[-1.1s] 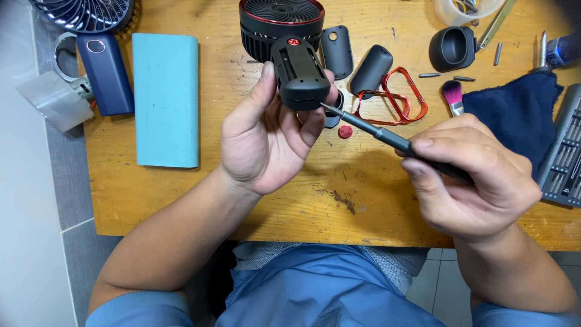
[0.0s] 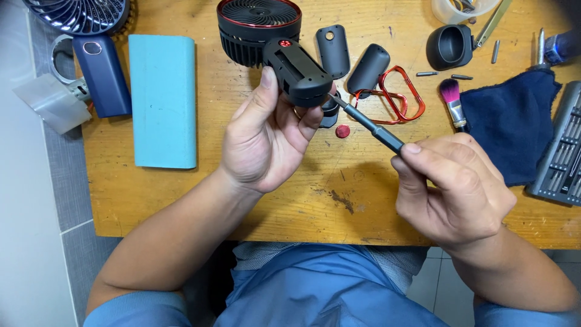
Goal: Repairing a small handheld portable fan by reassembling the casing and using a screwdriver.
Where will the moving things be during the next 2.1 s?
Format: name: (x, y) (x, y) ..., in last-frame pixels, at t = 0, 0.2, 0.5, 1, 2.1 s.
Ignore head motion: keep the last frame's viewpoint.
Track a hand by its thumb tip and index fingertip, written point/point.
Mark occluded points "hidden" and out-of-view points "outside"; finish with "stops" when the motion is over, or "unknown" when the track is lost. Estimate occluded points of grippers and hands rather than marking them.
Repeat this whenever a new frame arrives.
gray precision screwdriver: (392, 142) (391, 141) (394, 142) (410, 140) (413, 148)
left hand: (266, 74)/(303, 60) (265, 74)/(303, 62) (266, 76)/(304, 65) (272, 78)/(299, 77) (273, 76)/(299, 70)
right hand: (397, 150)/(410, 148) (399, 147)/(406, 150) (398, 146)/(407, 150) (409, 150)/(427, 140) (416, 158)/(428, 146)

